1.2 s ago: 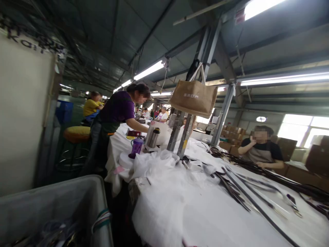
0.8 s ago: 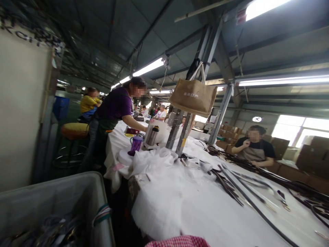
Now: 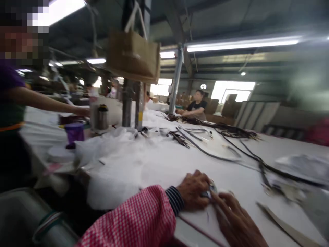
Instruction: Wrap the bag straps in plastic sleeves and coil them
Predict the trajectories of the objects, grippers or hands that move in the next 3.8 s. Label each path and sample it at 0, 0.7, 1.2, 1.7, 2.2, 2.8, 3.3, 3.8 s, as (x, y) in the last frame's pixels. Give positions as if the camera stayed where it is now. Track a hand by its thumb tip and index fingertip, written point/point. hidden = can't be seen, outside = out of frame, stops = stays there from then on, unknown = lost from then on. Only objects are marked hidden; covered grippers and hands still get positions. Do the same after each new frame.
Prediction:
grey bag strap in plastic sleeve: (210, 191) (210, 189) (211, 189) (210, 183) (206, 172) (205, 170) stops
left hand: (212, 204)/(209, 196) (209, 197)/(207, 195) (210, 197)/(207, 195) (210, 189)/(205, 187) (206, 174)/(203, 177) (204, 175)/(203, 175) (204, 176)/(202, 176) (202, 175)/(200, 177)
right hand: (223, 215)/(210, 193) outside outside outside outside (211, 171)/(215, 180) (208, 173)/(212, 183) (206, 171)/(209, 182)

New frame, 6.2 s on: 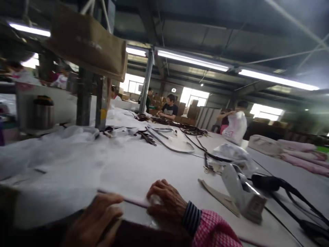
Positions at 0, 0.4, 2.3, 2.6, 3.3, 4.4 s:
grey bag strap in plastic sleeve: (169, 148) (169, 148) (162, 202) (201, 199) hidden outside
left hand: (122, 213)/(129, 213) (161, 175)/(163, 177) (167, 171)/(163, 169) (203, 181)/(195, 161) outside outside
right hand: (145, 213)/(146, 200) (175, 150)/(174, 148) unknown

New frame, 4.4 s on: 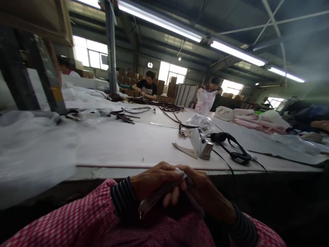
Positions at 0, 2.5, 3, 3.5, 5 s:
grey bag strap in plastic sleeve: (172, 187) (169, 157) (161, 158) (151, 159) (141, 121)
left hand: (185, 173)/(184, 191) (173, 149)/(173, 160) (148, 145)/(152, 144) (149, 144)/(152, 163) (133, 100)/(141, 103)
right hand: (183, 180)/(176, 173) (169, 172)/(165, 166) unknown

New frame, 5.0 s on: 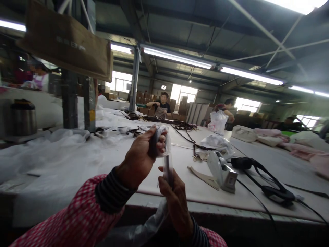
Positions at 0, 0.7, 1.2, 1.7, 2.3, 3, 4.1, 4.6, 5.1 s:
grey bag strap in plastic sleeve: (161, 145) (163, 161) (165, 181) (167, 172) (164, 172) (158, 177) (160, 165) (160, 161) (159, 160)
left hand: (156, 127)/(164, 130) (169, 166)/(166, 170) (167, 189)/(160, 192) (161, 160)/(161, 179) (159, 154)/(162, 169) (158, 179)/(159, 178) (158, 174)/(161, 172) (160, 165)/(157, 170) unknown
right hand: (162, 176)/(161, 170) (173, 185)/(169, 194) (174, 176)/(174, 180) (173, 170)/(169, 177) (168, 170)/(168, 177) (161, 188)/(158, 174) (159, 174)/(157, 173) (197, 174)/(196, 175) (198, 174)/(198, 180)

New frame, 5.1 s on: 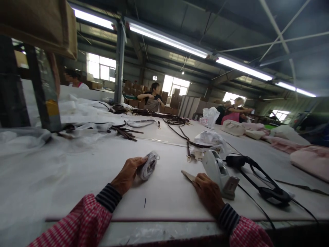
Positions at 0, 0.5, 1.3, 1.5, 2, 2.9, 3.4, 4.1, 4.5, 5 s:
grey bag strap in plastic sleeve: (148, 169) (148, 167) (152, 172) (150, 171) (147, 170) (156, 178) (157, 183) (154, 177) (155, 173) (156, 181)
right hand: (194, 181)/(195, 187) (195, 178)/(195, 183) (182, 167)/(183, 173) (163, 173)/(159, 174) (156, 169)/(154, 172) (158, 189)/(156, 193) (158, 185)/(158, 176) (160, 180)/(157, 184) (158, 183)/(154, 184) (163, 201)/(156, 188)

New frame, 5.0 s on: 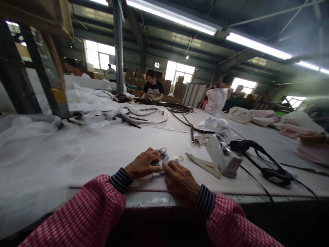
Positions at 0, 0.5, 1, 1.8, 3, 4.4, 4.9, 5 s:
grey bag strap in plastic sleeve: (162, 160) (165, 160) (162, 154) (159, 150) (157, 146) (149, 160) hidden hidden
left hand: (161, 168)/(161, 167) (162, 164)/(160, 165) (161, 158)/(159, 158) (159, 150)/(156, 154) (158, 146)/(155, 153) (146, 147)/(146, 158) unknown
right hand: (169, 177)/(162, 166) (217, 161)/(212, 154) (235, 154)/(239, 159) (240, 163)/(244, 168) (159, 146)/(165, 152) (156, 166)/(150, 157) unknown

